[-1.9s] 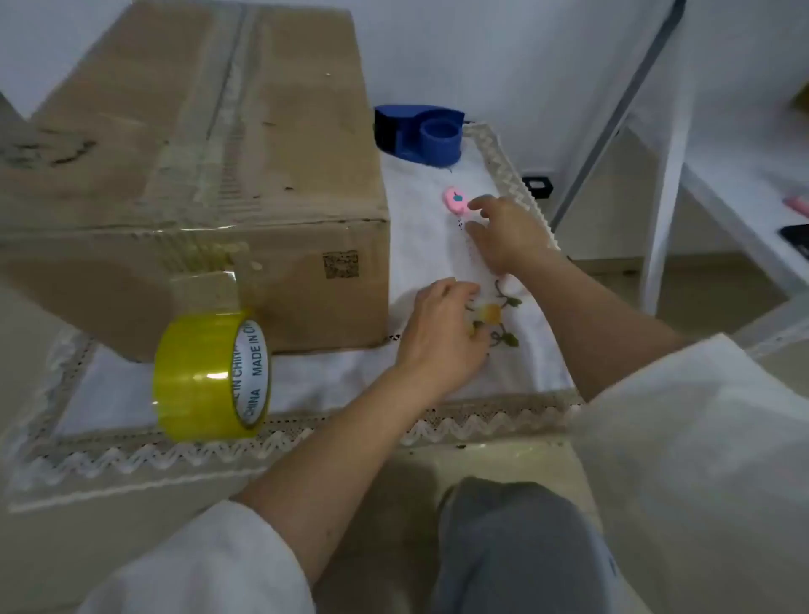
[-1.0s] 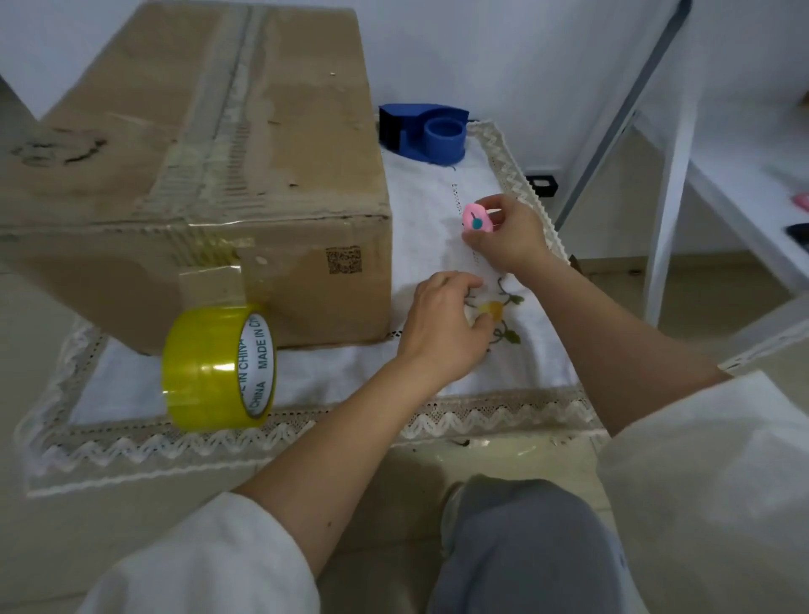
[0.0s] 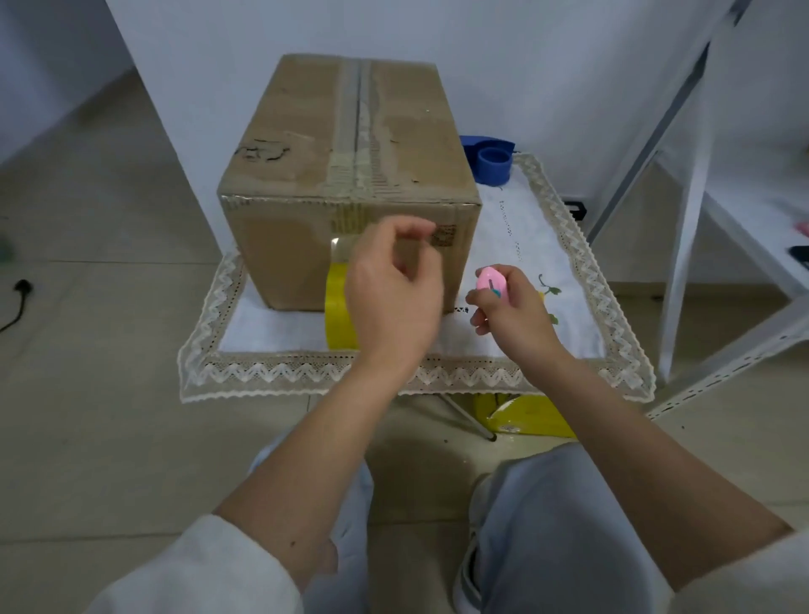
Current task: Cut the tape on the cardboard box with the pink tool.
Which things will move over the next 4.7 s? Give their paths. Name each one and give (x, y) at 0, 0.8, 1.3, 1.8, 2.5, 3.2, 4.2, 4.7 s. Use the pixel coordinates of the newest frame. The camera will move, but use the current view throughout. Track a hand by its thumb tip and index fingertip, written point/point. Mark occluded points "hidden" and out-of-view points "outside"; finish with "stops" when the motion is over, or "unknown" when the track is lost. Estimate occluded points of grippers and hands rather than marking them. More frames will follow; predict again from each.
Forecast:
small pink box cutter: (492, 285) (404, 257) (404, 262) (408, 260) (368, 252) (349, 251) (347, 253) (375, 257)
left hand: (421, 249)/(431, 228) (359, 248)/(348, 270) (349, 251)/(346, 258) (340, 254)/(345, 258) (350, 261)/(340, 258) (353, 260)/(336, 261) (350, 261)/(334, 254) (352, 271)/(342, 256)
right hand: (473, 290)/(477, 275) (367, 250)/(374, 259) (402, 264)/(385, 250) (401, 253)/(389, 254) (354, 250)/(357, 241) (342, 248)/(342, 236) (355, 245)/(355, 240) (373, 242)/(379, 238)

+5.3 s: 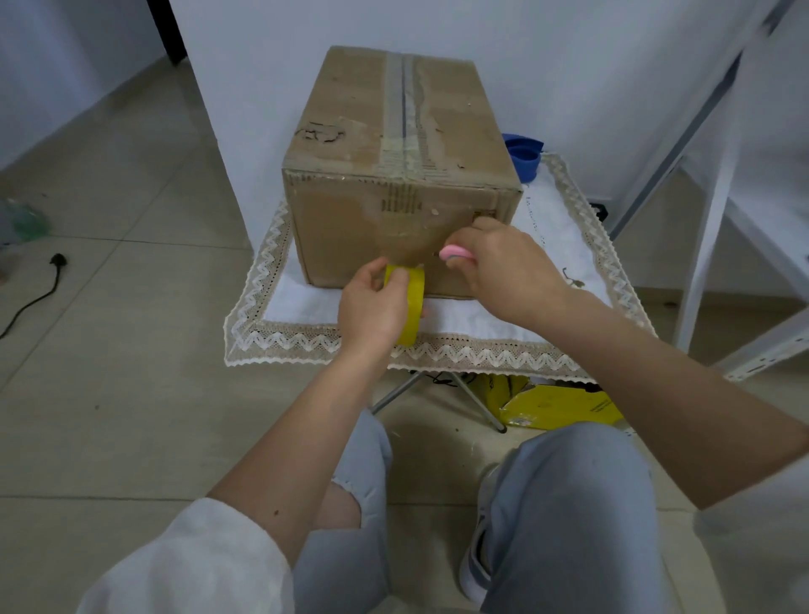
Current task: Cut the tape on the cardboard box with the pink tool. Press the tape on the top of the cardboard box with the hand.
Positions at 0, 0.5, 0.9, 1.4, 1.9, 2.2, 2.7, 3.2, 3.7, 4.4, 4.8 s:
small pink box cutter: (456, 253) (535, 272) (596, 290) (580, 307) stops
yellow tape roll: (407, 304) (474, 314) (588, 285) (555, 280) (537, 274) stops
left hand: (410, 266)/(392, 254) (481, 286)/(459, 267) (570, 301)/(556, 255) (533, 305)/(554, 274) (540, 291)/(555, 273) (468, 261)/(482, 248) (371, 176)/(383, 147) (386, 193)/(387, 162) (399, 219)/(386, 167) (398, 238)/(386, 168) (387, 188)/(390, 167)
right hand: (447, 248)/(445, 245) (537, 272)/(528, 251) (590, 287)/(588, 283) (585, 305)/(590, 299) (570, 258)/(561, 252) (507, 231)/(503, 223) (422, 185)/(425, 167) (406, 198)/(410, 164) (400, 216)/(413, 167) (396, 242)/(412, 169) (413, 191)/(410, 166)

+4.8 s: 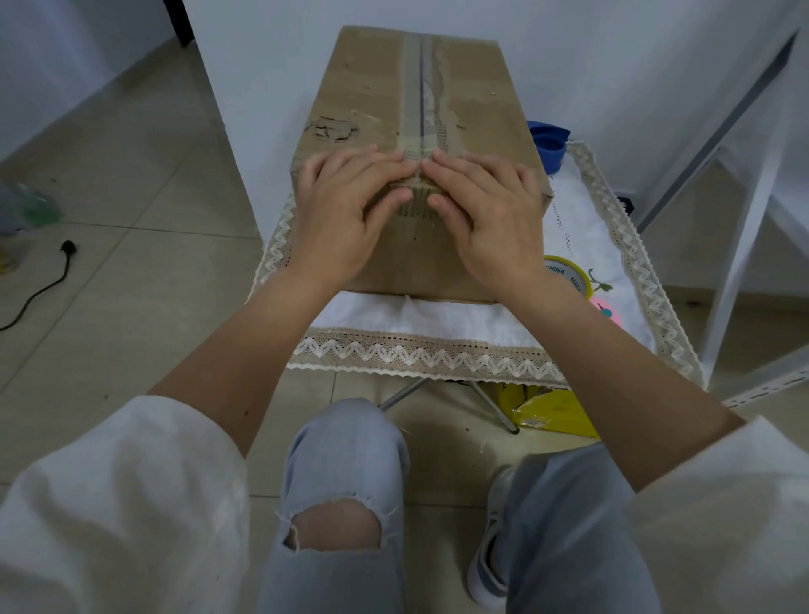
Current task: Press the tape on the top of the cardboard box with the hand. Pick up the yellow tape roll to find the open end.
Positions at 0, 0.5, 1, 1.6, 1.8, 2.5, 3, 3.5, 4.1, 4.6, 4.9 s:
yellow tape roll: (566, 277) (566, 277) (566, 277) (566, 277) (566, 277) (566, 277) (567, 287) (604, 254) (597, 247) (593, 254) (591, 248)
left hand: (407, 184)/(410, 161) (430, 217)/(410, 170) (414, 242)/(407, 170) (422, 233)/(408, 172) (417, 216)/(411, 168) (582, 257)/(606, 243) (589, 325)/(586, 280) (611, 273)/(599, 239) (613, 271)/(591, 249) (621, 287)/(593, 260) (617, 274)/(585, 252)
right hand: (435, 188)/(432, 160) (420, 221)/(433, 163) (428, 239)/(433, 163) (427, 226)/(431, 167) (440, 204)/(432, 161) (630, 251)/(620, 243) (635, 263)/(621, 259) (657, 250)/(640, 244) (627, 245)/(607, 245) (617, 262)/(592, 242) (618, 266)/(618, 233)

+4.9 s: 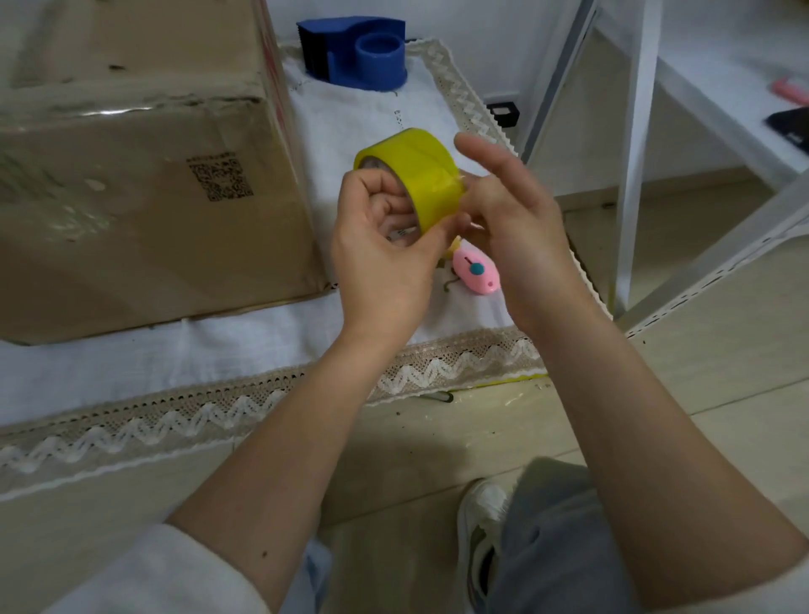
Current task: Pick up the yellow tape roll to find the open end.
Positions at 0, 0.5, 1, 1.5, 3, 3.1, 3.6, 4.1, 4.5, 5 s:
yellow tape roll: (410, 187) (395, 195) (402, 196) (402, 193) (415, 188) (411, 188) (417, 192) (413, 188) (408, 188) (404, 170)
left hand: (463, 216)/(407, 195) (444, 218)/(394, 192) (455, 227)/(404, 198) (447, 222)/(409, 187) (449, 196)/(436, 196) (447, 198)/(437, 196) (448, 198)/(438, 198) (439, 192)/(434, 193) (442, 196)/(430, 197) (431, 184)/(426, 183)
right hand: (462, 205)/(450, 153) (433, 200)/(434, 170) (439, 191)/(441, 178) (450, 185)/(452, 186) (451, 174)/(455, 148) (450, 174)/(454, 157) (462, 171)/(454, 174) (446, 183)/(448, 163) (452, 178)/(453, 178) (454, 168)/(466, 114)

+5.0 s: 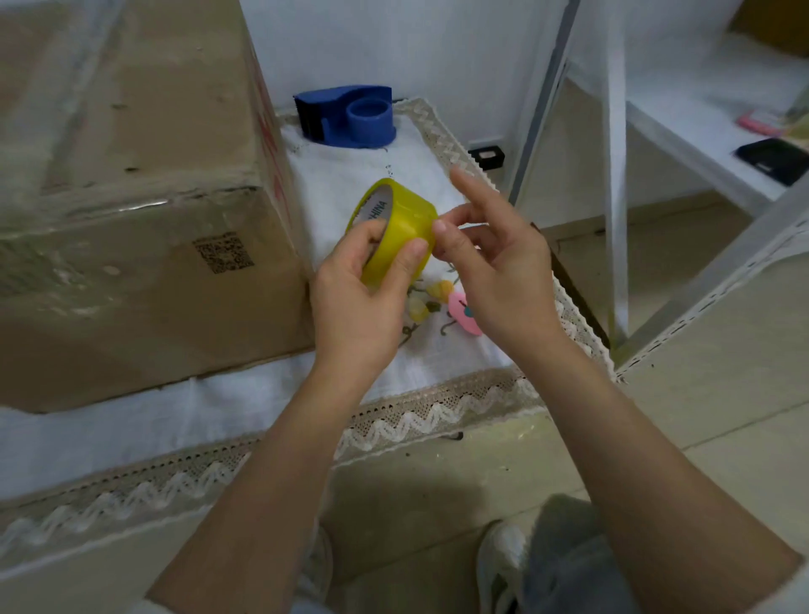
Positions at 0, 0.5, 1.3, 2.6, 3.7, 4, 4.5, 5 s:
yellow tape roll: (393, 229) (394, 215) (399, 221) (398, 241) (421, 217) (416, 218) (418, 216) (396, 225)
left hand: (419, 240)/(414, 239) (430, 238)/(421, 232) (434, 247)/(424, 241) (399, 224)/(405, 222) (436, 254)/(431, 253) (432, 254)/(427, 253) (433, 254)/(428, 252) (419, 246)/(415, 241)
right hand: (440, 224)/(447, 176) (446, 219)/(447, 214) (419, 226)/(429, 183) (442, 216)/(428, 254) (453, 256)/(434, 236) (452, 241)/(437, 226) (448, 252)/(428, 232) (445, 239)/(446, 225)

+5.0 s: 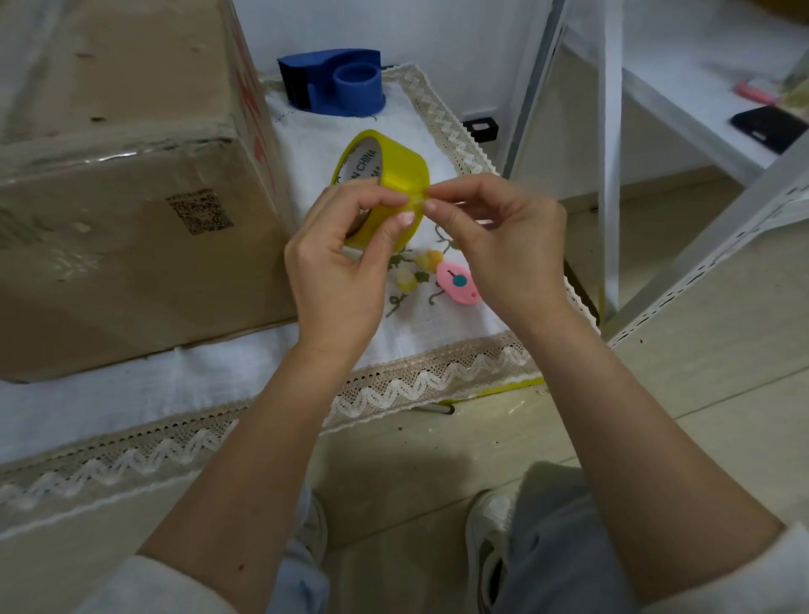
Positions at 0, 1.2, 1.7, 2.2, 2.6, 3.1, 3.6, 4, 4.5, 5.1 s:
yellow tape roll: (380, 187) (404, 226) (407, 224) (421, 234) (405, 234) (418, 250) (397, 239) (404, 236) (405, 235) (394, 237)
left hand: (404, 210)/(401, 204) (398, 202)/(401, 200) (409, 223)/(394, 186) (432, 228)/(409, 190) (422, 211)/(409, 169) (423, 211)/(433, 213) (386, 201)/(410, 192) (399, 215)/(420, 190) (406, 212)/(405, 170) (391, 190)/(401, 188)
right hand: (431, 203)/(432, 189) (432, 192)/(428, 196) (428, 199)/(426, 190) (441, 186)/(439, 187) (440, 181)/(434, 180) (443, 167)/(437, 149) (426, 178)/(428, 146) (405, 207)/(406, 164) (427, 186)/(424, 179) (471, 163)/(465, 146)

